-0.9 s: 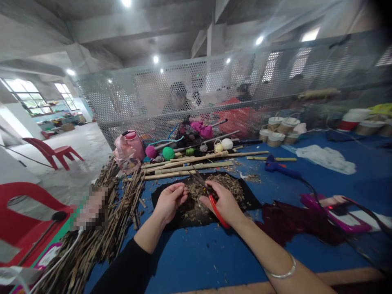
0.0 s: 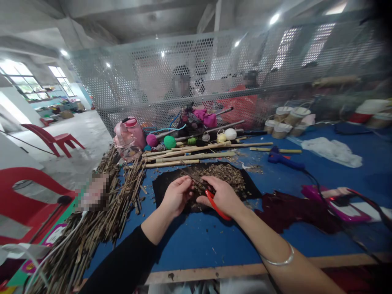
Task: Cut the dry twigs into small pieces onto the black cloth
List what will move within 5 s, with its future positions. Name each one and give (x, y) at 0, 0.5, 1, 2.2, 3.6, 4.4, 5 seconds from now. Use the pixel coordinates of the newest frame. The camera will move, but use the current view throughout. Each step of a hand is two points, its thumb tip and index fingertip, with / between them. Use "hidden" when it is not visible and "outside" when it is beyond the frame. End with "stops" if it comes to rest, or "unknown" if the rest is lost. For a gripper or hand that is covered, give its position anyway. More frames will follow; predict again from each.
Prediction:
scissors with red and yellow handles: (208, 192) (207, 191) (205, 192) (205, 193) (275, 207) (248, 176) (256, 170)
pile of chopped twig pieces: (208, 180) (208, 180) (208, 180) (208, 180) (208, 180) (210, 181) (225, 174)
left hand: (193, 179)/(192, 180) (191, 178)/(190, 179) (192, 179)/(193, 182) (191, 180)/(192, 185) (232, 204)/(232, 207) (245, 202)/(247, 197) (230, 199)/(232, 192)
right hand: (197, 198)/(199, 178) (198, 195)/(200, 187) (197, 202)/(197, 181) (197, 200)/(198, 185) (265, 205)/(257, 196) (243, 176)/(242, 175) (248, 171)/(248, 167)

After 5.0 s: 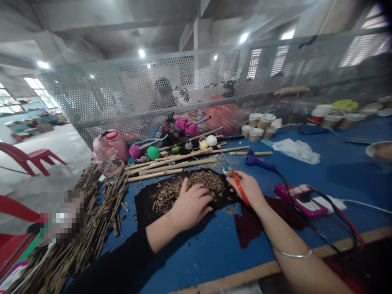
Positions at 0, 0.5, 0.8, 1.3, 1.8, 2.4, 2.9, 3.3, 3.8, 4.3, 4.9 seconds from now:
scissors with red and yellow handles: (233, 175) (228, 177) (212, 168) (208, 177) (205, 179) (199, 185) (201, 214) (202, 214) (205, 212) (204, 217) (207, 215)
pile of chopped twig pieces: (191, 188) (195, 191) (189, 194) (184, 196) (182, 196) (190, 190) stops
left hand: (209, 208)/(212, 200) (175, 197)/(170, 183) (172, 197)/(172, 184) (164, 183)/(168, 181) (166, 185)/(167, 183) (171, 179)/(172, 180) (183, 197)/(178, 191) (187, 198)/(178, 195) (188, 196)/(178, 196) (189, 200)/(176, 195) (186, 196)/(178, 194)
right hand: (226, 177)/(227, 172) (221, 179)/(224, 173) (204, 171)/(206, 163) (200, 177)/(202, 169) (199, 178)/(200, 170) (191, 188)/(194, 176) (192, 223)/(196, 200) (193, 221)/(195, 206) (197, 219)/(201, 206) (196, 224)/(198, 205) (197, 223)/(202, 205)

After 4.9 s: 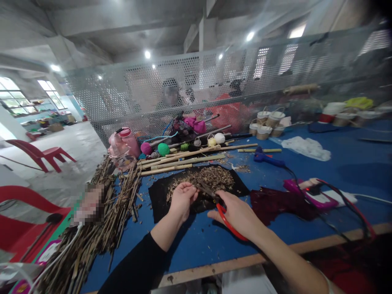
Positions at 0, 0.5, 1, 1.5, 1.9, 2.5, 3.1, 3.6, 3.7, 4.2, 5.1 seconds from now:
scissors with red and yellow handles: (219, 205) (216, 205) (216, 205) (223, 183) (218, 169) (226, 171) (226, 173) (226, 173) (225, 172) (224, 174) (210, 202)
pile of chopped twig pieces: (203, 180) (203, 180) (203, 180) (204, 185) (193, 186) (196, 184) (193, 187) (197, 185) (197, 185) (196, 185) (197, 181)
left hand: (199, 187)/(190, 185) (201, 190)/(191, 185) (201, 191)/(192, 186) (192, 182)/(193, 171) (174, 181)/(175, 180) (183, 192)/(185, 191) (180, 188)/(171, 179) (191, 193)/(192, 195) (190, 193)/(192, 196) (193, 193)/(192, 199) (198, 190)/(199, 190)
right hand: (209, 212)/(214, 196) (207, 212)/(211, 197) (209, 207)/(213, 201) (215, 184)/(222, 194) (226, 164)/(209, 173) (235, 172)/(215, 171) (232, 173)/(215, 170) (230, 174)/(215, 171) (230, 175)/(215, 171) (228, 177)/(215, 173) (201, 215)/(203, 190)

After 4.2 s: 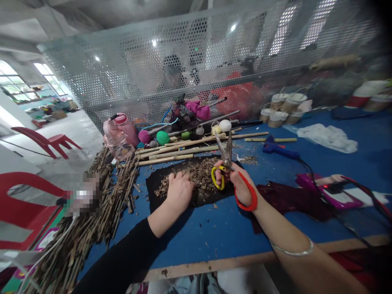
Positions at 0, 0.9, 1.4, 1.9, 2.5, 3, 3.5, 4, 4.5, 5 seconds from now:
scissors with red and yellow handles: (228, 168) (209, 197) (211, 199) (211, 200) (215, 181) (211, 176) stops
pile of chopped twig pieces: (196, 177) (196, 175) (196, 175) (196, 175) (196, 175) (192, 180) (189, 182) (191, 181) (185, 183) (187, 183)
left hand: (192, 186)/(191, 192) (197, 184)/(198, 184) (195, 186)/(198, 187) (194, 185)/(195, 193) (165, 167)/(165, 165) (184, 179)/(175, 175) (171, 172)/(174, 171) (175, 175)/(175, 171) (158, 176)/(164, 164) (159, 184)/(163, 186)
right hand: (232, 173)/(217, 166) (199, 210)/(203, 184) (200, 213)/(204, 188) (201, 208)/(205, 193) (207, 191)/(213, 176) (203, 181)/(206, 167) stops

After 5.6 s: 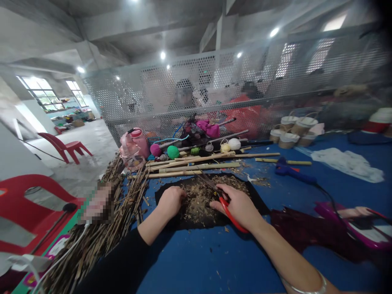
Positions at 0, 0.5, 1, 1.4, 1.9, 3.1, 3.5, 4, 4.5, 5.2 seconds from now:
left hand: (180, 198)/(186, 200) (173, 210)/(183, 195) (180, 203)/(189, 203) (183, 198)/(190, 200) (193, 193)/(181, 177) (185, 185)/(177, 192) (182, 184)/(181, 183) (194, 206)/(190, 206) (191, 183)/(192, 185) (198, 197)/(199, 195)

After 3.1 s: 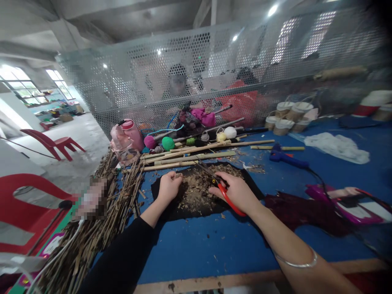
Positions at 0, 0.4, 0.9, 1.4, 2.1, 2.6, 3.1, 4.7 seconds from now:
left hand: (181, 176)/(174, 183) (179, 175)/(177, 174) (191, 196)/(187, 196) (188, 174)/(188, 175) (194, 187)/(196, 185) (184, 173)/(178, 187) (186, 176)/(181, 172) (179, 172)/(181, 164)

